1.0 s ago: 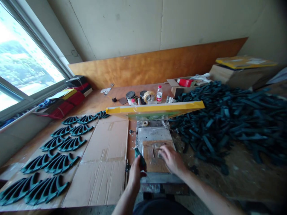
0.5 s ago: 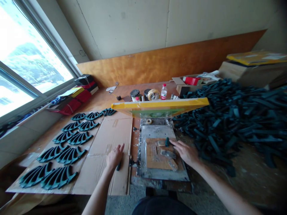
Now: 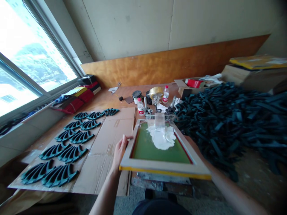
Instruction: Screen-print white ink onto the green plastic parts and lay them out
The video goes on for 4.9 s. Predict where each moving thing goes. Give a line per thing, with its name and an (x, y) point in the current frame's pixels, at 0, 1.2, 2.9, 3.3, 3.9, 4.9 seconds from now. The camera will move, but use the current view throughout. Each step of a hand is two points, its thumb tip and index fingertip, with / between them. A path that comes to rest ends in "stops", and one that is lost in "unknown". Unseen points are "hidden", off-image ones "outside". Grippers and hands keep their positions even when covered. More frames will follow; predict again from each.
screen-printing frame with green mesh and yellow edge: (161, 146) hidden (162, 111) (159, 150) (157, 153) (162, 111)
small ink squeegee: (160, 121) (160, 129) hidden (159, 125) (165, 156) hidden

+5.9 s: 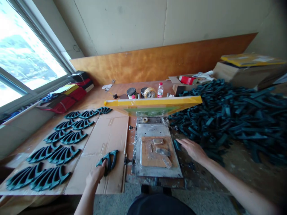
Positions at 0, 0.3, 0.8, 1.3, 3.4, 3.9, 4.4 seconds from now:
screen-printing frame with green mesh and yellow edge: (152, 107) (152, 107) (152, 148) (151, 148) (151, 148) (154, 107) (153, 145)
small ink squeegee: hidden hidden (153, 126) (159, 152) hidden hidden (155, 122)
green plastic handle part: (121, 161) (115, 163) (104, 166) stops
green plastic handle part: (178, 144) (156, 146) hidden hidden hidden (98, 168) (98, 168)
green plastic handle part: hidden hidden hidden hidden (194, 129) (158, 144) hidden
right hand: (186, 147)/(176, 143) (158, 149)/(153, 147) (167, 130)/(165, 121) (162, 151)/(162, 155) (196, 133)/(191, 125) (157, 142)/(161, 144) (171, 135)/(171, 134)

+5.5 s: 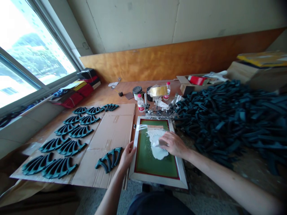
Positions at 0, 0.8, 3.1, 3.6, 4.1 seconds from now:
small ink squeegee: (158, 142) hidden hidden (160, 111) (160, 111)
green plastic handle part: (118, 156) (118, 156) (112, 114) hidden hidden
green plastic handle part: (113, 158) (113, 158) (109, 114) hidden hidden
green plastic handle part: (109, 161) (109, 161) (105, 114) hidden hidden
green plastic handle part: (103, 165) (103, 165) (96, 112) hidden hidden
green plastic handle part: hidden (163, 146) (98, 115) hidden hidden
left hand: (136, 147)/(134, 142) (147, 134)/(149, 135) (111, 116)/(109, 115) (118, 105)/(121, 104) (128, 132)/(134, 134)
right hand: (161, 146)/(159, 143) (168, 148)/(169, 149) unknown

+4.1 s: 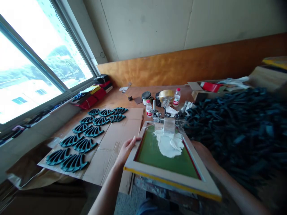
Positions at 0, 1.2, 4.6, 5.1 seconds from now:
screen-printing frame with green mesh and yellow edge: (165, 152) (163, 158) (164, 158) (170, 139)
small ink squeegee: (169, 126) (167, 155) (164, 126) (164, 126)
left hand: (136, 137)/(141, 139) (143, 154)/(143, 149) (140, 152)/(141, 148) (134, 128)/(139, 128)
right hand: (185, 145)/(183, 143) (174, 160)/(170, 161) (191, 133)/(189, 130) (167, 176)/(162, 168)

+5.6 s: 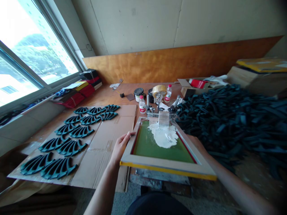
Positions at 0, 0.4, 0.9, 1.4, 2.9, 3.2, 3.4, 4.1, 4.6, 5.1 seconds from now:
screen-printing frame with green mesh and yellow edge: (161, 143) (158, 151) stops
small ink squeegee: (164, 119) (162, 132) (162, 138) (162, 149) hidden hidden hidden (162, 131) (167, 151) (163, 129)
green plastic handle part: hidden hidden hidden hidden hidden (205, 143) (171, 144) hidden hidden hidden
left hand: (131, 134)/(135, 134) (139, 150)/(135, 143) stops
right hand: (181, 137)/(177, 138) (163, 135)/(162, 131) (168, 144)/(166, 145) (168, 151)/(164, 153) (204, 138)/(210, 141) (201, 143)/(203, 139) (178, 149)/(171, 144) (167, 133)/(166, 124) (169, 154)/(167, 157) (164, 131)/(160, 120)

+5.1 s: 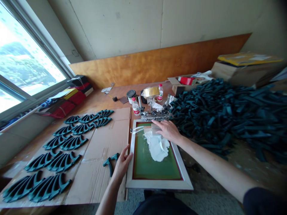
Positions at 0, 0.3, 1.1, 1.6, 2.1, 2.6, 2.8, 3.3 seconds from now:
screen-printing frame with green mesh and yellow edge: (156, 152) (156, 121) (153, 109) (153, 109) (156, 147) (154, 150) stops
small ink squeegee: (156, 129) (155, 109) (155, 109) (155, 109) (155, 109) (157, 151) (161, 151) (155, 133)
green plastic handle part: hidden (163, 148) (103, 166) (105, 169) stops
green plastic handle part: hidden hidden (196, 143) (160, 148) hidden hidden hidden hidden
left hand: (132, 152)/(129, 146) (117, 120)/(125, 121) (107, 163)/(107, 167) (114, 142)/(116, 147) (122, 143)/(128, 141) (133, 155)/(132, 150) (134, 155)/(133, 151) (133, 155)/(131, 149)
right hand: (158, 131)/(153, 120) (171, 134)/(173, 136) (197, 141)/(191, 140) (166, 149)/(159, 147) (175, 134)/(170, 128) (164, 150)/(162, 153) (165, 154)/(163, 157) (157, 138)/(152, 130)

